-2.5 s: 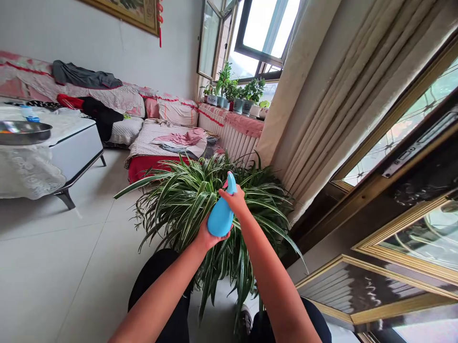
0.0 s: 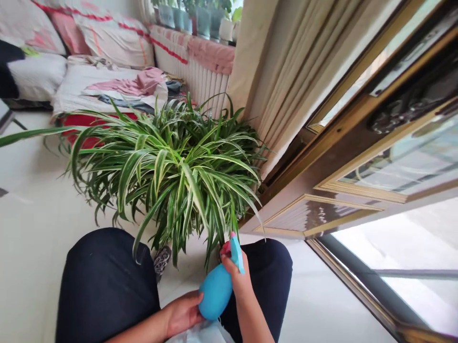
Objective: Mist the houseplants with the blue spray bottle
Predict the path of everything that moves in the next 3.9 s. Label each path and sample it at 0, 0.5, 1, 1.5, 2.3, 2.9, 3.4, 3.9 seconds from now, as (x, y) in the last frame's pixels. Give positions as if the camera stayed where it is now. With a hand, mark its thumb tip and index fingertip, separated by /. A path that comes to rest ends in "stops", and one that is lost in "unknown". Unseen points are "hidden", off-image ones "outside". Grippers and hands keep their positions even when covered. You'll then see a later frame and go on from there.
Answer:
blue spray bottle with pink nozzle: (220, 284) (254, 241) (251, 240) (244, 241) (241, 239) (239, 238) (242, 245) (248, 265)
left hand: (201, 296)/(212, 276) (228, 257)/(225, 243) (240, 194)/(243, 187) (224, 142)/(227, 144) (221, 140)/(226, 143) (226, 140)/(233, 147) (239, 162)/(245, 162) (241, 159)/(246, 160)
right hand: (221, 258)/(220, 251) (254, 223)/(251, 216) (248, 222)/(246, 217) (240, 220)/(239, 216) unknown

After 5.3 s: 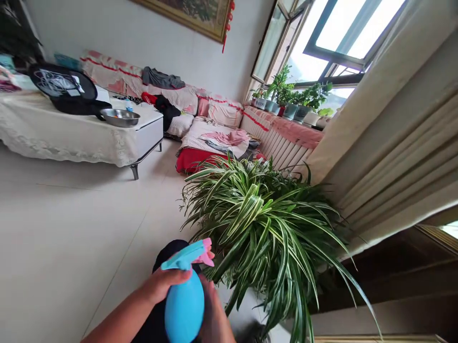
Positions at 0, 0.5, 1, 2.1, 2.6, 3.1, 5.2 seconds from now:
blue spray bottle with pink nozzle: (185, 298) (181, 321) (189, 305) (172, 222) (167, 223) (153, 212) (280, 333)
left hand: (188, 272)/(206, 245) (193, 300)/(211, 265) (208, 266)/(210, 267) (182, 201)/(184, 193) (181, 205)/(185, 203) (167, 191)/(171, 188) (262, 314)/(271, 326)
right hand: (211, 279)/(199, 270) (195, 292)/(184, 298) unknown

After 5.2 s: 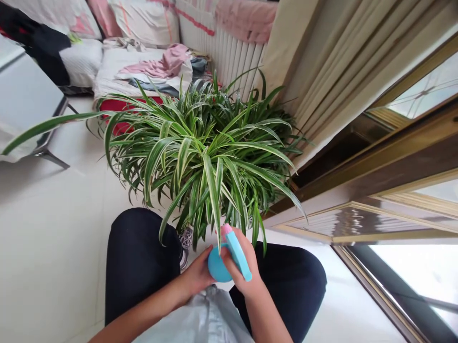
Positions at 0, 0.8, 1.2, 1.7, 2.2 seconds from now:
blue spray bottle with pink nozzle: (223, 260) (260, 262) (253, 244) (255, 231) (253, 248)
left hand: (217, 245)/(226, 249) (235, 248)/(251, 256) (236, 242)/(247, 247) (238, 229)/(249, 234) (241, 242)/(249, 248)
right hand: (222, 249)/(218, 230) (278, 232)/(273, 222) (262, 215)/(259, 207) (268, 207)/(268, 194) (263, 225)/(260, 216)

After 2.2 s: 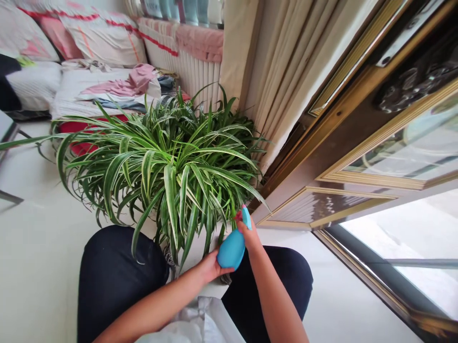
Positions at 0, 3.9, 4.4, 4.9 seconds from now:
blue spray bottle with pink nozzle: (233, 246) (224, 163) (229, 179) (230, 191)
left hand: (222, 243)/(231, 247) (224, 166)/(225, 169) (230, 181)/(231, 188) (227, 188)/(229, 191)
right hand: (238, 222)/(235, 215) (219, 126)/(223, 127) (230, 146)/(233, 147) (226, 163)/(231, 160)

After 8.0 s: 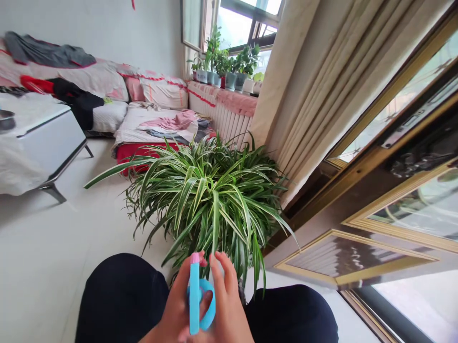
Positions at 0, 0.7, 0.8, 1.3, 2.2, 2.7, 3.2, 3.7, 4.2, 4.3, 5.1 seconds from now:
blue spray bottle with pink nozzle: (199, 298) (249, 310) (246, 308) (245, 292) (229, 274) (234, 268) (235, 270) (262, 283) (274, 291) (277, 297) (274, 289)
left hand: (205, 291)/(200, 263) (262, 325)/(252, 271) (260, 318)/(251, 269) (249, 272)/(248, 257) (233, 310)/(227, 259) (237, 285)/(231, 248) (240, 289)/(229, 256) (259, 311)/(252, 266) (271, 318)/(262, 276) (276, 320)/(266, 278) (273, 310)/(259, 270)
right hand: outside/(207, 262) (254, 299)/(235, 291) (255, 296)/(235, 285) (261, 280)/(244, 270) (249, 292)/(252, 257) (233, 251)/(234, 234) (240, 255)/(237, 241) (266, 271)/(269, 247) (278, 277)/(282, 251) (281, 280)/(283, 251) (288, 277)/(278, 267)

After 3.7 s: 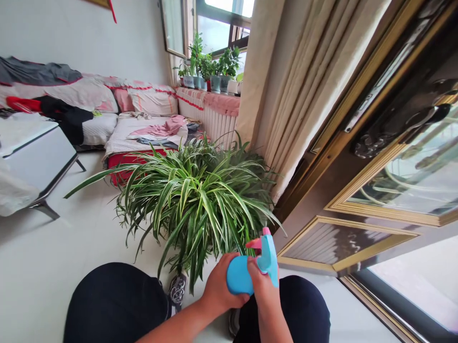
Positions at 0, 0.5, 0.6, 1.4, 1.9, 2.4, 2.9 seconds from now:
blue spray bottle with pink nozzle: (247, 272) (261, 279) (263, 283) (260, 277) (245, 279) (240, 277) (247, 269)
left hand: (245, 299)/(239, 257) (259, 305)/(252, 266) (263, 306)/(255, 268) (261, 297)/(249, 262) (236, 281)/(242, 261) (233, 290)/(235, 258) (245, 274)/(241, 250)
right hand: (249, 259)/(252, 237) (263, 264)/(267, 240) (264, 267)/(267, 240) (270, 263)/(264, 256) (250, 258)/(257, 244) (244, 259)/(249, 237) (249, 249)/(250, 234)

